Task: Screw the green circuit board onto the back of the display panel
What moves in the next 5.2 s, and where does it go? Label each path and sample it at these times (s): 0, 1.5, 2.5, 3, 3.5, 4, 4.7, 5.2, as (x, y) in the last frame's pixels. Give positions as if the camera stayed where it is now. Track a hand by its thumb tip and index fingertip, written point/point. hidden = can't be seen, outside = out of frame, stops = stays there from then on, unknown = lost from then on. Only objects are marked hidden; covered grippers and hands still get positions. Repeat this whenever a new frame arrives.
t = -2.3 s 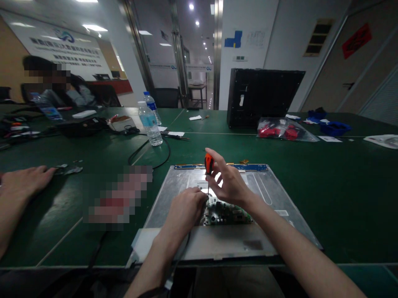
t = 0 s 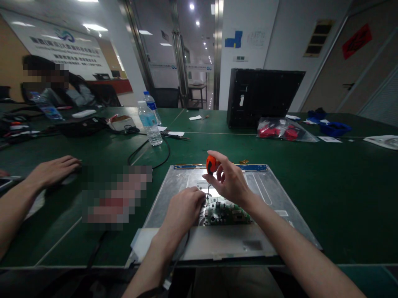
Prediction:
right hand: (206, 176)/(207, 154) (211, 173)/(209, 153) (211, 173)/(207, 154) (210, 172)/(207, 154) (209, 173)/(206, 154) (208, 173)/(207, 157) (214, 170)/(207, 152) (213, 170)/(213, 157)

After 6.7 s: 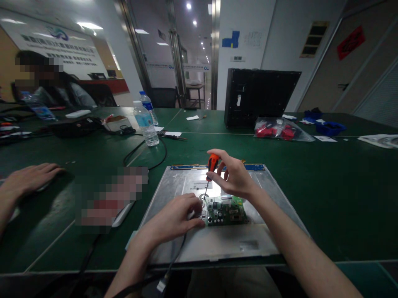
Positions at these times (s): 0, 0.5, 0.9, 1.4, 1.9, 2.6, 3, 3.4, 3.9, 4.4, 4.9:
left hand: (203, 223)/(198, 219) (201, 219)/(199, 214) (198, 206)/(202, 207) stops
right hand: (209, 175)/(207, 155) (210, 175)/(208, 156) (207, 175)/(204, 157) (206, 173)/(202, 155) (207, 172)/(202, 154) (206, 174)/(204, 159) (204, 174)/(204, 161) (205, 172)/(205, 160) (194, 161)/(205, 162) (198, 171)/(204, 169) (199, 172)/(202, 165)

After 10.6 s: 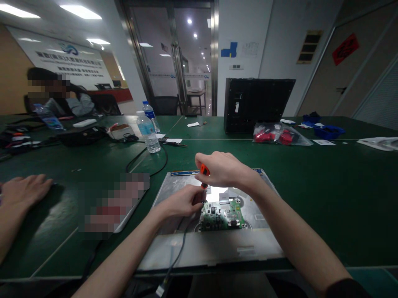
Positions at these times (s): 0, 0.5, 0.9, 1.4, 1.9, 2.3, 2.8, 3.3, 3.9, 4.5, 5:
orange and black screwdriver: (204, 182) (204, 182) (203, 182) (204, 181) (204, 181) (204, 182) (204, 183) (205, 179) (212, 169) (237, 169) (238, 168)
left hand: (200, 207)/(200, 206) (201, 206)/(201, 205) (201, 207)/(200, 206) (201, 207)/(200, 205) (202, 205)/(199, 206) (201, 205)/(200, 206) (202, 205)/(201, 206) (202, 206)/(202, 206) (201, 202)/(201, 202) (197, 187)/(194, 191) (197, 188)/(195, 193)
right hand: (197, 177)/(201, 170) (198, 178)/(200, 169) (200, 176)/(201, 169) (196, 179)/(201, 170) (201, 174)/(202, 169) (205, 176)/(200, 171) (203, 176)/(201, 171) (201, 174)/(202, 169) (207, 167)/(212, 160) (243, 170)/(250, 172) (243, 172)/(241, 178)

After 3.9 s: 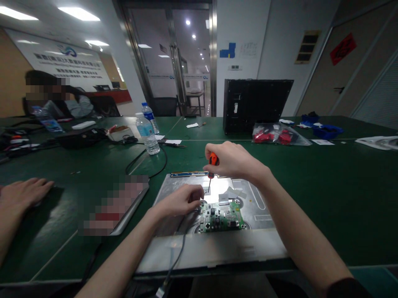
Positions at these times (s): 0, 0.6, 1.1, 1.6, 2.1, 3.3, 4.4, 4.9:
orange and black screwdriver: (211, 171) (236, 170) (237, 169) (239, 172) (238, 173) (234, 179) stops
left hand: (201, 203)/(201, 203) (196, 188)/(194, 192) (197, 189)/(195, 194) (197, 190)/(196, 194) (199, 194)/(196, 195) (200, 193)/(194, 196) (201, 192)/(200, 196) (201, 192)/(199, 196)
right hand: (206, 169)/(211, 161) (243, 171)/(249, 173) (243, 172)/(240, 179) (245, 174)/(240, 178) (244, 176)/(239, 178) (239, 181)/(239, 185) (237, 183)/(236, 187) (238, 183)/(236, 187)

